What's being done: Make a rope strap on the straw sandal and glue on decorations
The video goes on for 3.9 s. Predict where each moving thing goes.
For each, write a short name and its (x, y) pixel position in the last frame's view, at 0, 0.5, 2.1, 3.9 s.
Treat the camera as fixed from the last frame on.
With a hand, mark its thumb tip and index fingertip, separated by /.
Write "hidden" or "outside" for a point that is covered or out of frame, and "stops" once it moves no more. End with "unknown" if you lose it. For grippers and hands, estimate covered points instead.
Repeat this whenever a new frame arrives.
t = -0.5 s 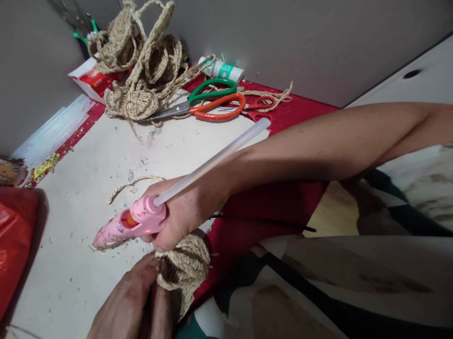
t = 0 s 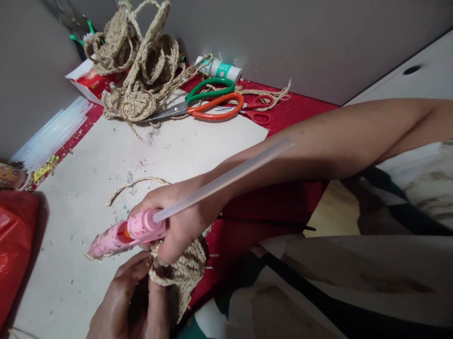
pink hot glue gun: (130, 233) (133, 238) (134, 224) (133, 230)
woven straw sandal with rope straps: (181, 274) (176, 291) (176, 277) (169, 291)
right hand: (165, 263)/(159, 246) (170, 264)/(145, 253) (151, 261)/(147, 245) (166, 255)/(158, 249)

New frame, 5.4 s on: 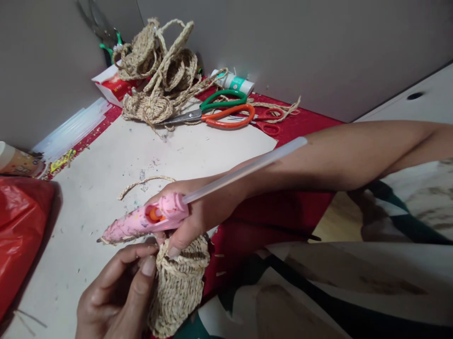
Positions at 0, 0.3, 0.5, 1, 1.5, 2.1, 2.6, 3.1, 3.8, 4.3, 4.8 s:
pink hot glue gun: (149, 218) (155, 222) (157, 222) (151, 201) (153, 216) (155, 233) (151, 229) (149, 176) (152, 175) (154, 175) (149, 171)
woven straw sandal with rope straps: (178, 281) (177, 290) (178, 292) (176, 275) (166, 261) (168, 273) (176, 273) (155, 259) (146, 251) (152, 251) (149, 261)
left hand: (158, 267)/(150, 252) (158, 263)/(157, 267) (160, 265)/(160, 276) (151, 262)/(143, 246) (147, 256)/(139, 239) (156, 253)/(158, 241) (162, 253)/(164, 243) (136, 240)/(127, 220) (111, 243)/(121, 218) (120, 238)/(129, 224) (119, 247)/(119, 245)
right hand: (174, 254)/(168, 242) (176, 260)/(166, 251) (176, 266)/(167, 252) (165, 256)/(162, 238) unknown

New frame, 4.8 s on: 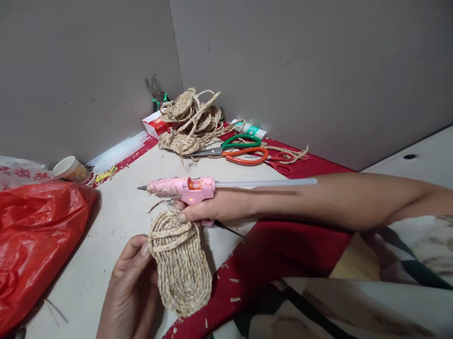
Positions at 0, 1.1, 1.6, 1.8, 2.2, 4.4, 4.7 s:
pink hot glue gun: (187, 189) (186, 189) (186, 181) (186, 184) (183, 183) (192, 239) (193, 239)
woven straw sandal with rope straps: (180, 262) (189, 261) (186, 253) (179, 257) (170, 264) (152, 271) (149, 269)
left hand: (157, 244)/(154, 245) (160, 255)/(167, 245) (146, 249)/(132, 233) (145, 234)/(164, 227) (136, 240)/(171, 235) (146, 246)/(150, 249) (138, 250)/(129, 256)
right hand: (175, 226)/(178, 218) (182, 221)/(187, 215) (181, 218)/(189, 208) (181, 225)/(187, 212) (175, 217)/(177, 211) (192, 287)/(200, 252) (188, 279)/(204, 247)

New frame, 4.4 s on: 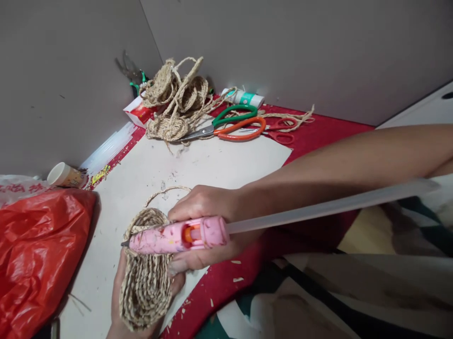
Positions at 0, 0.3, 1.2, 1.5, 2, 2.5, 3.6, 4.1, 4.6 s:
pink hot glue gun: (180, 235) (180, 236) (173, 212) (171, 205) (172, 200) (174, 202) (173, 208) (169, 212) (171, 172)
woven straw sandal with rope straps: (147, 270) (142, 269) (145, 268) (144, 271) (143, 275) (138, 271) (162, 268) (167, 269) (143, 268)
left hand: (139, 247)/(141, 250) (131, 252)/(118, 261) (135, 239)/(161, 228) (134, 240)/(167, 233) (139, 245)/(162, 237) (131, 244)/(144, 238) (155, 238)/(156, 218) (162, 236)/(160, 217) (141, 237)/(151, 232)

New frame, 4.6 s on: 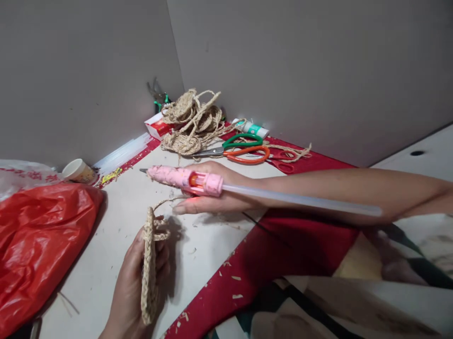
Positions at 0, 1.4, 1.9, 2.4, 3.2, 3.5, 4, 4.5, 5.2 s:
pink hot glue gun: (188, 180) (199, 183) stops
woven straw sandal with rope straps: (149, 266) (170, 257) (172, 267) (173, 268) (175, 249) (176, 252) (181, 252) (186, 251) (185, 252)
left hand: (152, 235)/(160, 233) (165, 255)/(145, 254) unknown
right hand: (177, 215)/(161, 188) (178, 228)/(175, 230) (187, 248)/(163, 236) (181, 235)/(156, 205) (184, 273)/(180, 254) (186, 275)/(184, 256) (188, 270)/(188, 252) (190, 251)/(190, 245) (182, 256)/(178, 228)

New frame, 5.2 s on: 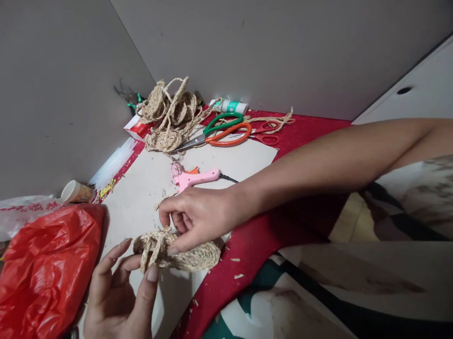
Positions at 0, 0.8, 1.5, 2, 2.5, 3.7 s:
woven straw sandal with rope straps: (177, 251) (172, 249) (162, 237) (161, 245) (169, 259) (157, 244)
left hand: (154, 261)/(126, 242) (157, 263)/(135, 253) (141, 251)/(120, 241) (148, 254)/(122, 250) (144, 259)/(140, 253) (140, 251)/(145, 247)
right hand: (173, 257)/(168, 231) (171, 240)/(177, 236) (158, 220)/(178, 222) (148, 232)/(171, 228) (162, 246)/(180, 243) (147, 234)/(169, 226)

